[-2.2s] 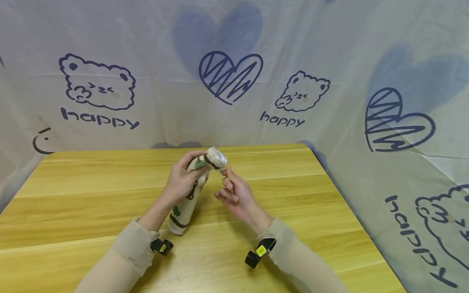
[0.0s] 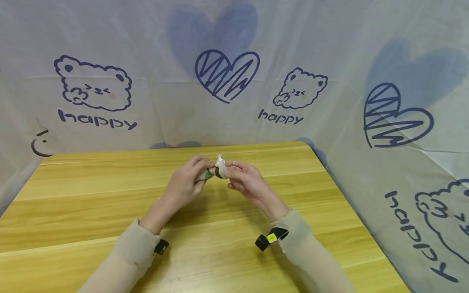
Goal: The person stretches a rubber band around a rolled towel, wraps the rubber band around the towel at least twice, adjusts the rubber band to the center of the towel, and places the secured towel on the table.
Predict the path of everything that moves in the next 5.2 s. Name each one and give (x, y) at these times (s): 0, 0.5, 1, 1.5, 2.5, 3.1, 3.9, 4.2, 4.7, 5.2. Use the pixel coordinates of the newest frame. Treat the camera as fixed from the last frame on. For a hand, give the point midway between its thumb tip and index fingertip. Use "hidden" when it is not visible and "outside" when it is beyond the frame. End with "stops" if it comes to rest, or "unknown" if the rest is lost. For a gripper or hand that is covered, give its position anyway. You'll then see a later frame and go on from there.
rolled cream towel with bear pattern: (205, 174) (207, 174) (208, 181) (204, 184) (193, 206) (188, 207) (187, 200) (187, 200) stops
thin yellowish rubber band: (229, 168) (231, 168) (230, 170) (226, 174) (222, 176) (219, 178) (216, 175) (218, 174) (217, 175) (220, 171)
left hand: (210, 169) (219, 170) (221, 177) (218, 183) (220, 178) (215, 180) (208, 168) (214, 167) (212, 174) (211, 168)
right hand: (223, 167) (224, 168) (223, 174) (220, 176) (221, 177) (218, 178) (222, 182) (222, 178) (219, 177) (225, 174)

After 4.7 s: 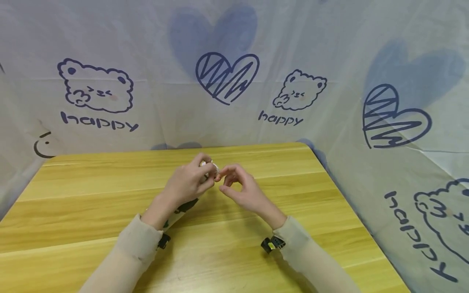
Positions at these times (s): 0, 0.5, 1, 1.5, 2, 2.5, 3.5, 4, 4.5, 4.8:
rolled cream towel with bear pattern: (188, 204) (191, 203) (195, 199) (196, 199) (202, 197) (207, 195) stops
thin yellowish rubber band: (218, 176) (220, 171) (214, 168) (218, 165) (220, 161) (221, 160) (219, 160) hidden hidden hidden
left hand: (213, 174) (211, 168) (206, 160) (210, 162) (213, 159) (214, 158) (211, 157) (212, 159) (212, 162) (207, 157)
right hand: (219, 178) (225, 174) (220, 175) (219, 164) (223, 158) (225, 155) (223, 153) (220, 157) (219, 161) (220, 166)

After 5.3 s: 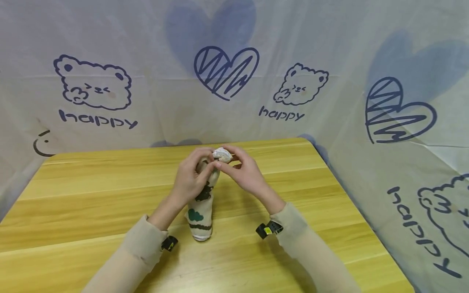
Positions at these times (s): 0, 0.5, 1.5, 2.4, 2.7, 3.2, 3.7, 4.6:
rolled cream towel with bear pattern: (204, 195) (205, 198) (207, 207) (209, 211) (216, 213) (217, 213) (225, 220) (224, 219)
left hand: (214, 160) (216, 167) (214, 166) (216, 166) (216, 169) (215, 165) (217, 173) (220, 172)

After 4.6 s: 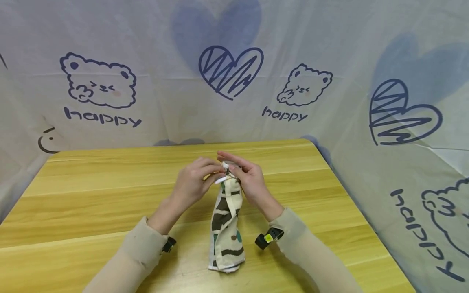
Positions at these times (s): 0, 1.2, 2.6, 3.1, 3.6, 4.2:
right hand: (224, 158) (224, 162) (218, 168) (221, 169) (223, 167) (220, 165)

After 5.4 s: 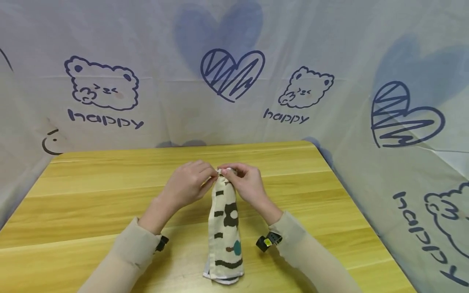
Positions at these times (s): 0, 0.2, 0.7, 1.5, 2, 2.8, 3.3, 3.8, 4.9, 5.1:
rolled cream towel with bear pattern: (224, 225) (223, 224) (224, 224) (222, 226) (220, 226) (220, 226) (226, 217) (222, 224) (214, 216) (214, 214)

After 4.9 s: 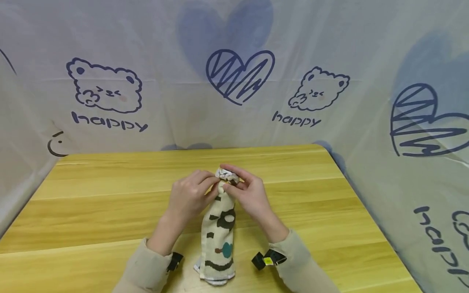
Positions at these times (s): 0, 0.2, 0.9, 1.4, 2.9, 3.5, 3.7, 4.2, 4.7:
rolled cream towel with bear pattern: (218, 226) (219, 225) (228, 229) (225, 225) (216, 218) (220, 216) (220, 217) (213, 229) (216, 239)
left hand: (217, 179) (216, 177) (223, 191) (229, 193) (224, 191) (229, 194) (226, 189) stops
right hand: (222, 173) (226, 168) (234, 170) (235, 168) (234, 168) (241, 167) (240, 168) (229, 177) (228, 181)

